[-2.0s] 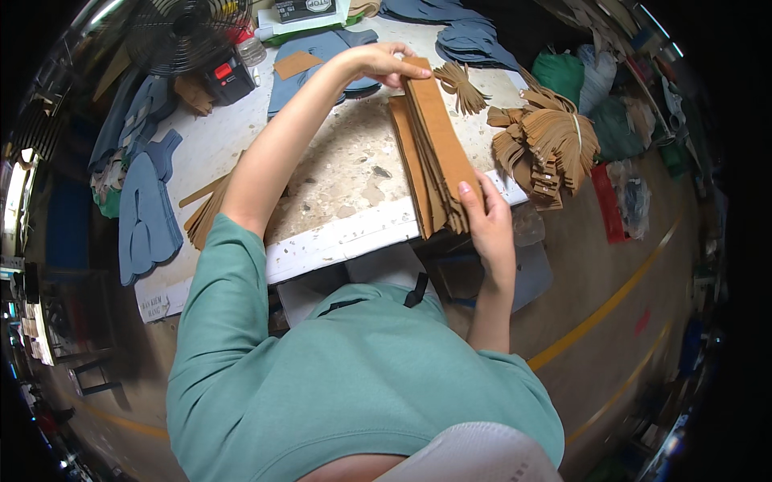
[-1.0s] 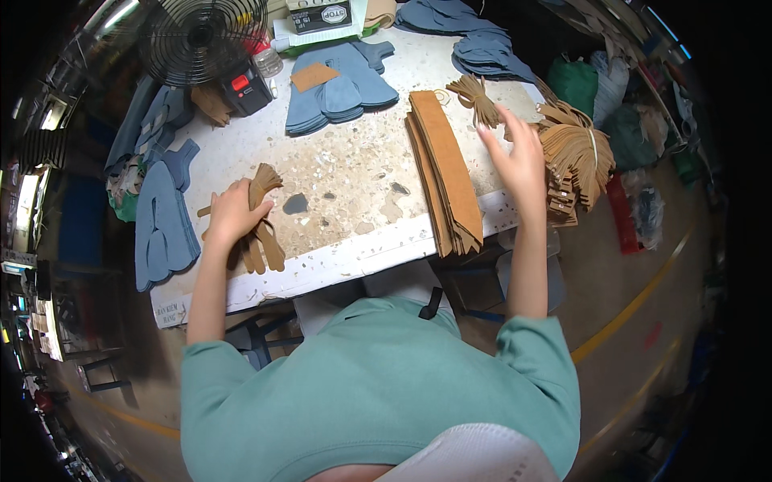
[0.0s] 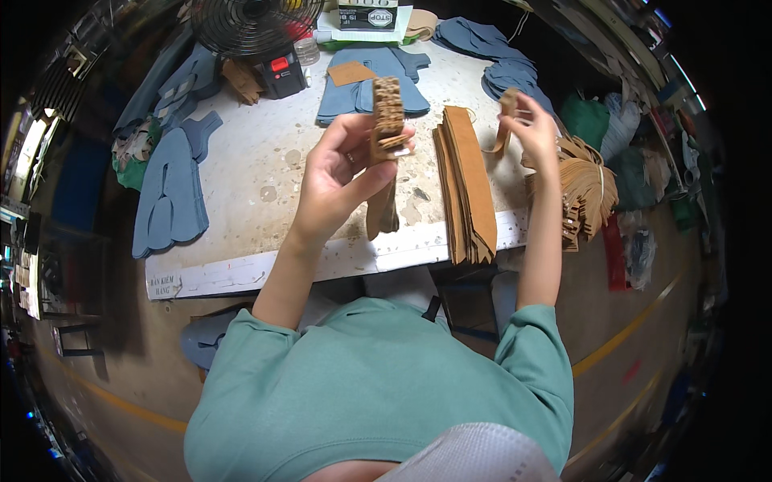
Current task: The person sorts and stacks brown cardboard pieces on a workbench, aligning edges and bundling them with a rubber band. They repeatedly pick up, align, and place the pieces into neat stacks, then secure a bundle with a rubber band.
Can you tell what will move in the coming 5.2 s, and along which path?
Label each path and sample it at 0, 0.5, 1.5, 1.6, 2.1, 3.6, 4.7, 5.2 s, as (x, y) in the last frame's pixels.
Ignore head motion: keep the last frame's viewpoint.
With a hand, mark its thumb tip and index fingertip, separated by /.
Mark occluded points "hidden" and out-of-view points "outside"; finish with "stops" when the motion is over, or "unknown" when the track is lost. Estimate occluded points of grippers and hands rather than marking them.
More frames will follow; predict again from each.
stack of wide brown strips: (466, 183) (466, 183) (465, 184) (466, 184) (464, 191) (271, 221) (310, 272) (269, 193)
bundle of narrow brown strips: (386, 147) (449, 131) (443, 185) (444, 185) (451, 186) hidden hidden hidden
small bundle of short brown strips: (507, 118) (467, 110) hidden hidden hidden hidden hidden hidden
yellow rubber band: (468, 114) (468, 114) (468, 114) (468, 114) hidden (385, 204) (385, 208) (280, 161)
left hand: (397, 164)/(388, 120) (457, 148)/(447, 107) (448, 152)/(447, 153) (449, 152)/(447, 152) (472, 163)/(455, 156) (238, 187)/(271, 187) (323, 224)/(345, 237) (232, 170)/(277, 166)
right hand: (497, 117)/(511, 92) (468, 142)/(461, 88) (478, 149)/(463, 145) (478, 150)/(462, 144) (482, 168)/(475, 148) (372, 188)/(370, 189) (443, 309)/(364, 232) (403, 204)/(332, 212)

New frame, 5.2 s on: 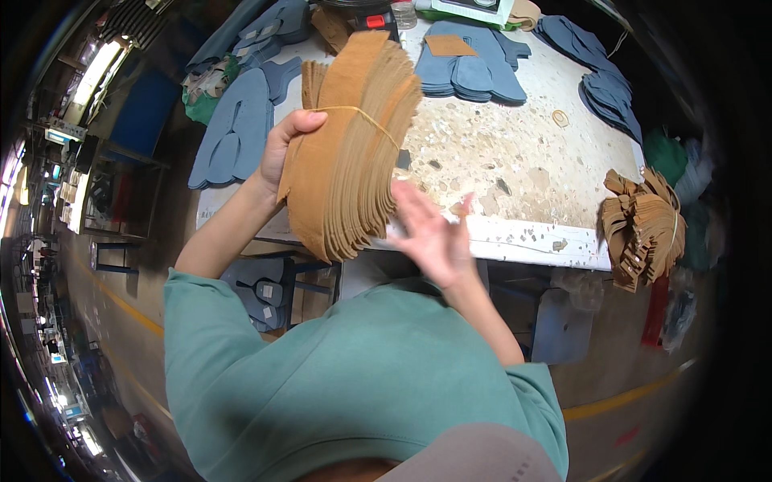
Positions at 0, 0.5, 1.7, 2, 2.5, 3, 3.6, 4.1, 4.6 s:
stack of wide brown strips: (350, 147) (362, 230) (446, 184) (400, 136) (144, 256) (171, 242) (210, 171) hidden hidden
yellow rubber band: (364, 117) (374, 224) (463, 172) (399, 88) (119, 228) hidden hidden hidden hidden
left hand: (313, 115)/(363, 121) (365, 213)/(376, 224) (412, 162)/(419, 158) (390, 223)/(376, 141) (145, 284)/(159, 248) (171, 246)/(177, 241) (205, 166)/(214, 160) (164, 168)/(163, 169) (148, 313)/(150, 317)
right hand: (485, 191)/(409, 182) (523, 217)/(430, 162) (504, 162)/(467, 120) (423, 65)/(407, 62) (289, 118)/(296, 93) (320, 115)/(312, 95) (324, 107)/(318, 89) stops

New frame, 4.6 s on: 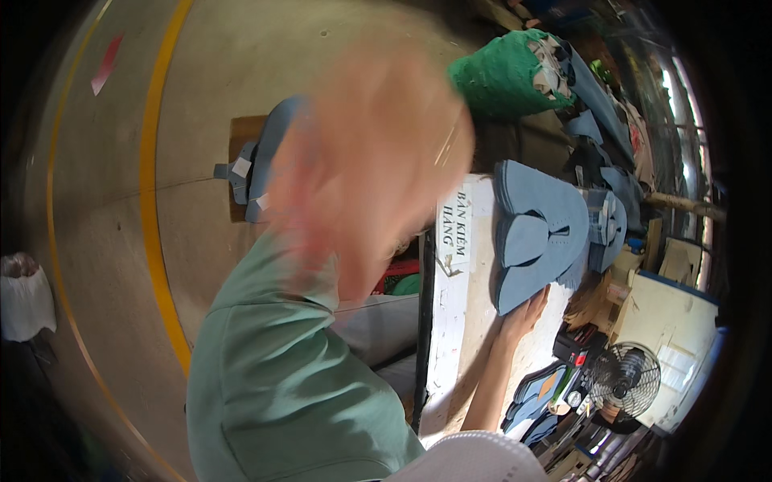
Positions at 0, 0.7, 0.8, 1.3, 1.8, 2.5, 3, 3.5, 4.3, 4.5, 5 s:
large bundle of brown pieces: outside outside outside outside outside outside outside outside outside (484, 436) (491, 373)
white tie strap: outside outside outside outside outside outside outside outside outside (488, 464) (503, 387)
left hand: (305, 234)/(299, 267) outside outside (405, 453)/(408, 459) (404, 454)/(406, 456) (425, 443)/(425, 443) (420, 445)/(422, 444) (419, 445)/(420, 444) (426, 450)/(426, 449) (479, 430)/(476, 429) (453, 433)/(452, 430)
right hand: (529, 296)/(544, 283) (519, 279)/(542, 274) (514, 315)/(539, 302) outside outside outside outside outside outside (476, 448)/(507, 449) (502, 408)/(519, 400)

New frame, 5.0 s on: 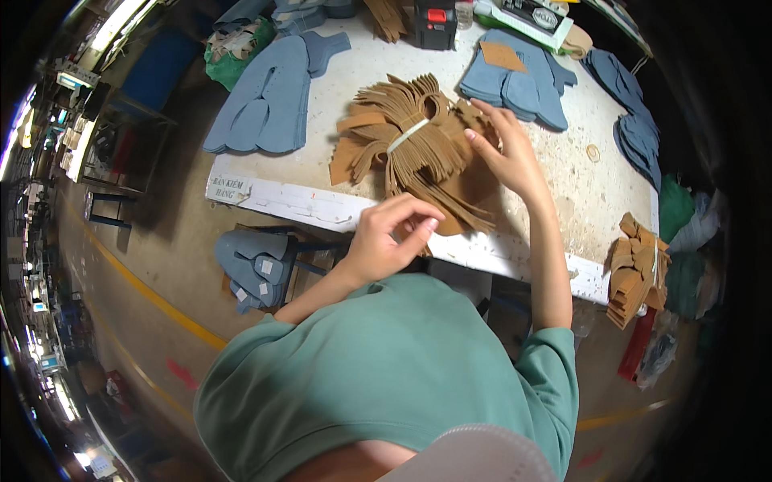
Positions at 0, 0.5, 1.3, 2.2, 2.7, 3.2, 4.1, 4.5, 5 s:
large bundle of brown pieces: (408, 145) (404, 148) (390, 189) (383, 210) (396, 219) (420, 205) (427, 219) (425, 223) (426, 230)
white tie strap: (408, 135) (408, 137) (402, 182) (411, 200) (415, 208) (420, 195) (436, 183) (432, 187) (431, 173)
left hand: (428, 220)/(429, 219) (355, 179)/(348, 162) (393, 184)/(392, 159) (373, 171)/(359, 161) (383, 187)/(379, 190) (419, 226)/(408, 196) (422, 182)/(408, 180) (426, 200)/(418, 190) (444, 209)/(421, 145)
right hand: (472, 132)/(477, 105) (458, 156)/(470, 162) (439, 214)/(443, 203) (376, 156)/(378, 144) (435, 177)/(448, 170) (457, 221)/(468, 226) (447, 162)/(450, 169) (443, 160)/(449, 170) (430, 140)/(432, 148)

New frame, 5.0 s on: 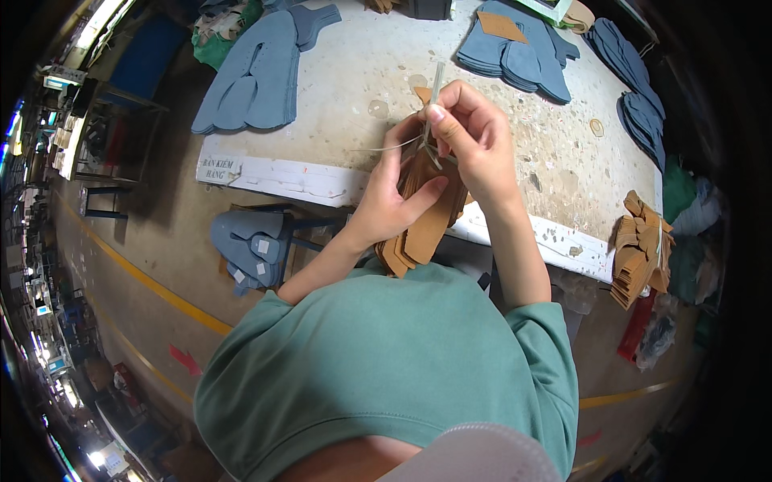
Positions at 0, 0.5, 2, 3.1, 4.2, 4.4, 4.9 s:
large bundle of brown pieces: (425, 202) (420, 194) (442, 179) (432, 181) (422, 174) (428, 174) (415, 180)
white tie strap: (428, 142) (425, 136) (450, 120) (435, 143) (411, 152) (430, 145) (411, 148)
small bundle of short brown strips: hidden hidden hidden hidden (515, 132) (524, 110) (643, 139)
left hand: (443, 181)/(417, 114) (404, 118)/(404, 122) (460, 178)/(444, 109) (407, 140)/(406, 137) (422, 179)/(413, 136) (427, 178)/(410, 130) (406, 172)/(396, 138)
right hand: (427, 107)/(429, 116) (426, 94)/(424, 106) (471, 57)/(460, 63) (484, 111)/(487, 104) (439, 134)/(467, 102) (481, 118)/(495, 104) (636, 129)/(659, 121)

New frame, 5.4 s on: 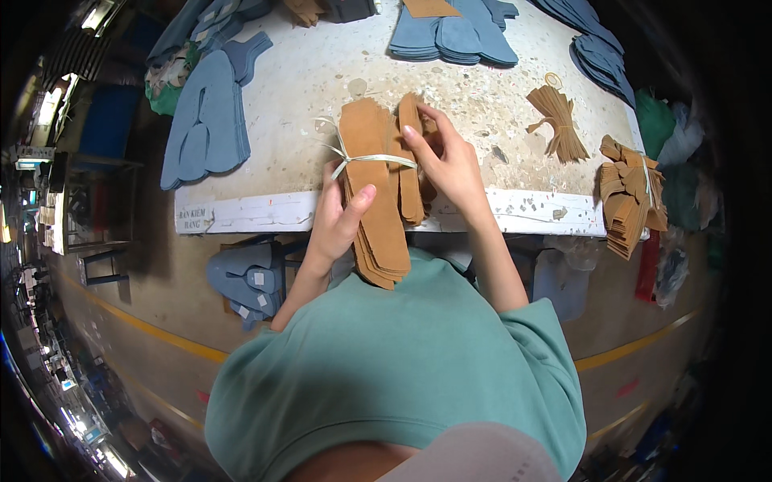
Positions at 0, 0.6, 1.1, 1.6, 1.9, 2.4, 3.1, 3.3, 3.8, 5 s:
large bundle of brown pieces: (376, 190) (382, 189) (365, 100) (366, 132) (365, 137) (374, 153) (368, 159) (369, 163) (378, 156) (324, 103)
white tie strap: (367, 158) (369, 159) (355, 104) (365, 127) (375, 123) (394, 137) (384, 99) (390, 102) (391, 110) (689, 224)
bundle of narrow brown strips: (411, 157) (544, 41) (497, 111) (504, 114) stops
left hand: (366, 187)/(359, 157) (374, 192)/(361, 161) (367, 156)/(346, 69) (369, 181)/(341, 111) (371, 187)/(356, 125) (358, 164)/(379, 146) (356, 133)/(400, 141) (365, 138)/(400, 145) (395, 155)/(393, 121) (261, 142)/(375, 119)
right hand: (409, 135)/(419, 110) (533, 36)/(560, 16) (498, 118)/(497, 84) (377, 147)/(390, 134) (390, 128)/(400, 125) (516, 89)/(514, 81) (421, 115)/(427, 115) (438, 110)/(440, 109) (426, 121)/(435, 112) (689, 242)/(688, 244)

